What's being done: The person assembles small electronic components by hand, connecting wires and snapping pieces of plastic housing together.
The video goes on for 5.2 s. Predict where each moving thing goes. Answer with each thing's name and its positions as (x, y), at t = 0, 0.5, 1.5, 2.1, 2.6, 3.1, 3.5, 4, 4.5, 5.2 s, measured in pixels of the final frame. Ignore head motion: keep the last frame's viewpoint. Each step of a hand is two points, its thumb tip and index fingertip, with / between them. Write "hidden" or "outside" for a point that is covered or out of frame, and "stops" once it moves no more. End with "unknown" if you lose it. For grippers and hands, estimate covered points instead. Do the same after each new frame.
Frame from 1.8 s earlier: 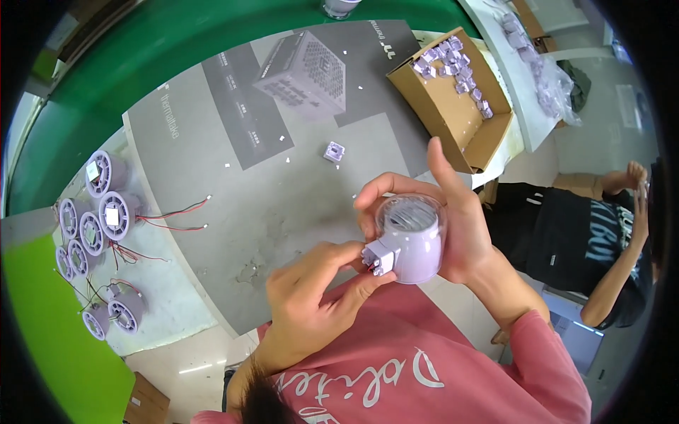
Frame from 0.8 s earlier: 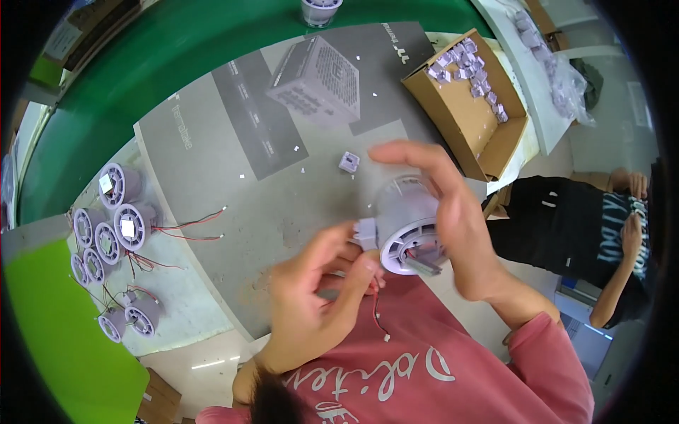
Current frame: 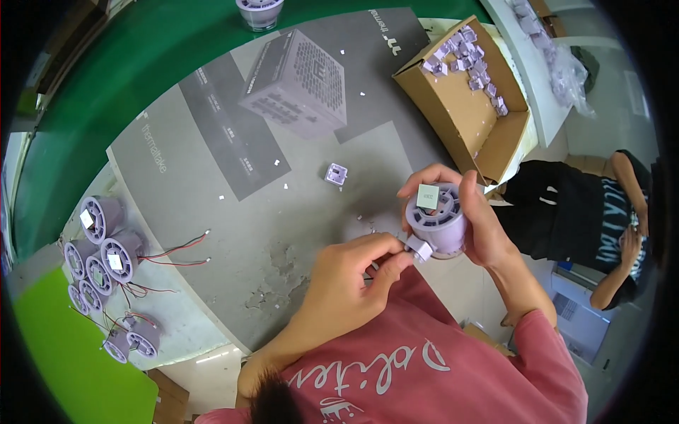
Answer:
lilac round fan housing with clear shell and wires: (437, 219) (428, 229) (414, 252) (426, 251) (418, 244) (417, 243) (422, 245) (414, 241) (396, 241) (401, 232)
left hand: (404, 256)/(398, 259) (411, 254)/(398, 266) (422, 263)/(393, 233) (415, 283)/(426, 263) (414, 266)/(425, 241) (414, 270)/(424, 247) (416, 271)/(429, 247) (460, 287)/(472, 245) (454, 272)/(454, 249) (453, 254)/(455, 242)
right hand: (479, 155)/(409, 203) (414, 210)/(436, 205) (405, 285)/(412, 230) (439, 226)/(439, 212) (437, 215)/(420, 214) (431, 217)/(420, 229) (436, 217)/(422, 230) (416, 204)/(409, 217) (397, 216)/(395, 237) (407, 206)/(402, 227)

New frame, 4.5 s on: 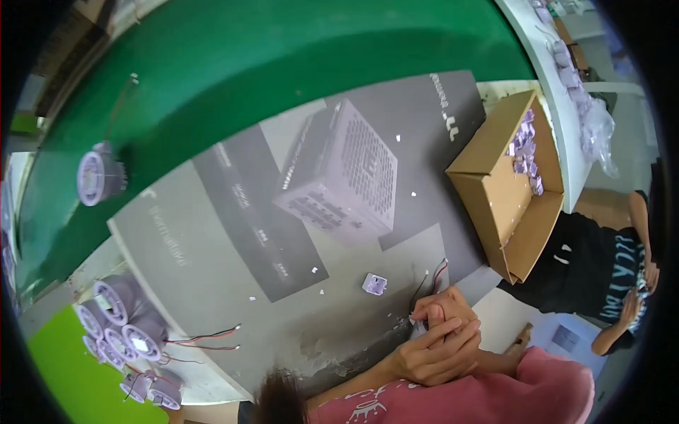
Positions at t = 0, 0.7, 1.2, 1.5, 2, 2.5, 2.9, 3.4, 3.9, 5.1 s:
lilac round fan housing with clear shell and wires: (422, 329) (426, 319) (483, 315) (491, 422) outside outside outside (362, 394) (322, 419) (132, 77)
small lilac square plastic connector: (375, 284) (375, 284) (375, 284) (375, 284) (375, 284) (375, 284) (375, 284) (375, 284) (375, 284) (397, 296)
left hand: (470, 361)/(474, 342) (472, 343)/(476, 334) (439, 344)/(440, 323) outside outside outside outside (331, 359)/(330, 346) (297, 377)/(289, 367) (133, 98)/(120, 93)
right hand: (427, 307)/(421, 321) (438, 297)/(428, 309) (492, 249)/(479, 283) (520, 330)/(506, 401) outside outside outside/(420, 396) (430, 368)/(445, 307) unknown

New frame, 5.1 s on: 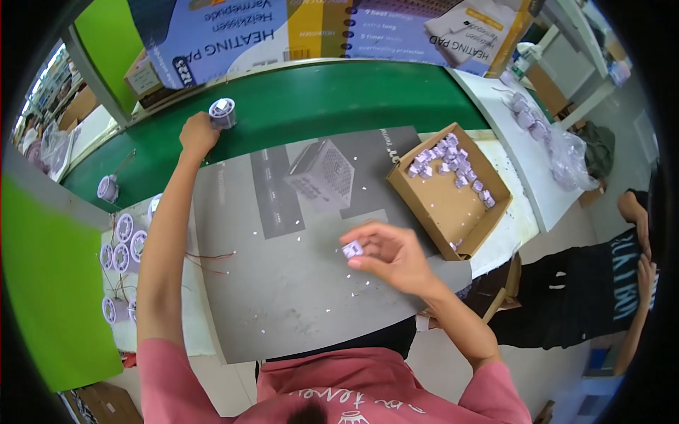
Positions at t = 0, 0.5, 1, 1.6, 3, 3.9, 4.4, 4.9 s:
lilac round fan housing with clear shell and wires: (223, 113) (197, 129) stops
lilac round fan housing with clear shell and wires: (167, 238) (167, 238) (173, 241) (242, 296) hidden (235, 284) hidden hidden
small lilac square plastic connector: (352, 250) (350, 265) (327, 293) (327, 299) (347, 253) (320, 260) (312, 272) (308, 276)
left hand: (217, 128)/(209, 122) (138, 279)/(136, 264) (174, 257)/(175, 222) (216, 288)/(247, 258) (315, 262)/(317, 272) (299, 264)/(299, 257) (298, 280)/(299, 280) (292, 294)/(285, 285)
right hand: (350, 262)/(343, 239) (340, 287)/(335, 250) (327, 306)/(319, 278) (325, 317)/(316, 287) (347, 265)/(345, 236) (324, 274)/(319, 247) (319, 279)/(309, 252) (320, 290)/(298, 244)

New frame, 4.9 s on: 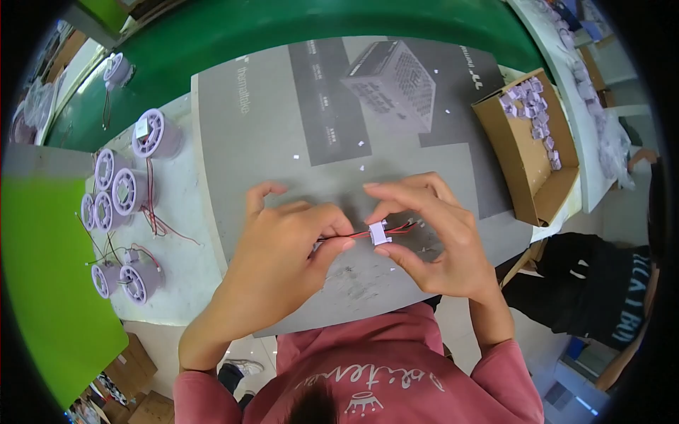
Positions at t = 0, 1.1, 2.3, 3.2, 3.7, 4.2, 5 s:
lilac round fan housing with clear shell and wires: hidden (298, 297) (323, 324) (192, 17) (131, 70) stops
lilac round fan housing with clear shell and wires: (139, 281) (139, 281) (139, 281) (139, 281) (139, 281) (134, 310) (320, 267)
small lilac square plastic connector: (379, 233) (370, 269) (380, 312) hidden hidden hidden hidden
small lilac square plastic connector: hidden hidden hidden hidden hidden (538, 144) (447, 247)
left hand: (347, 253)/(337, 240) (304, 330)/(297, 247) (335, 342)/(333, 270) (228, 43)/(206, 10) (133, 144)/(100, 155) (159, 312)/(116, 295) (304, 256)/(299, 234)
right hand: (386, 249)/(371, 187) (380, 288)/(345, 240) (381, 320)/(379, 309) (524, 147)/(530, 121) (534, 153)/(534, 131) (537, 150)/(537, 141) (446, 263)/(446, 236)

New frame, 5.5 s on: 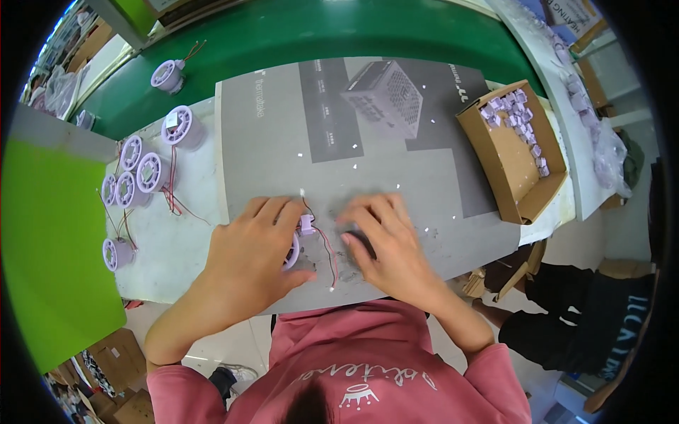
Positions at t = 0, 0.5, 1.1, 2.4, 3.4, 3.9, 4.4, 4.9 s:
lilac round fan housing with clear shell and wires: (284, 249) (277, 259) (295, 270) (302, 273) (328, 265) (344, 249) (360, 242) (375, 239)
small lilac square plastic connector: (381, 204) (350, 188) stops
left hand: (301, 264)/(302, 212) (294, 284)/(289, 226) (315, 314)/(308, 233) (322, 330)/(316, 234) (354, 297)/(341, 219) (362, 281)/(356, 194) (380, 280)/(367, 195) (383, 285)/(377, 190)
right hand: (352, 240)/(341, 222) (332, 242)/(308, 228) (342, 288)/(328, 256) (373, 273)/(349, 270) (387, 267)/(378, 251) (381, 255)/(383, 246) (404, 251)/(404, 241) (419, 252)/(418, 244)

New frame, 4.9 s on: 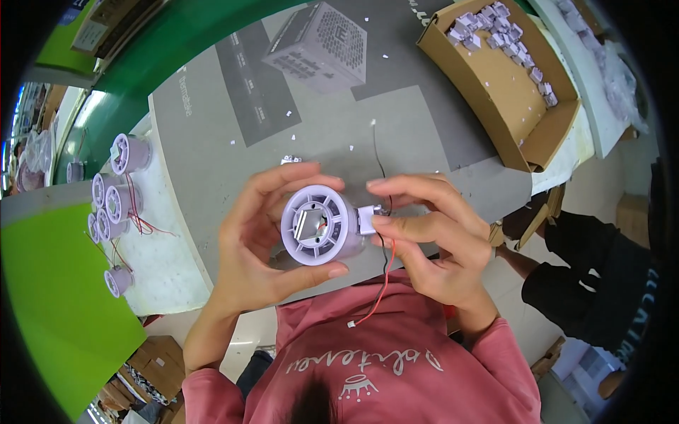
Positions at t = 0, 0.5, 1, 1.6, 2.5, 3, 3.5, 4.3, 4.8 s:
lilac round fan housing with clear shell and wires: (320, 225) (336, 248) (342, 250) (380, 243) (392, 270) (403, 270) (400, 264) (359, 253) (317, 244)
left hand: (345, 276)/(312, 162) (362, 299)/(317, 174) (375, 304)/(324, 172) (355, 268)/(354, 165) (409, 316)/(375, 197) (425, 321)/(373, 190) (410, 311)/(356, 184) (398, 289)/(299, 176) (340, 271)/(297, 203)
right hand: (389, 228)/(378, 222) (398, 250)/(396, 250) (402, 249)/(402, 251) (356, 296)/(411, 226) (426, 273)/(441, 265) (438, 266)/(453, 244) (433, 255)/(444, 245) (399, 240)/(409, 226) (353, 259)/(360, 249)

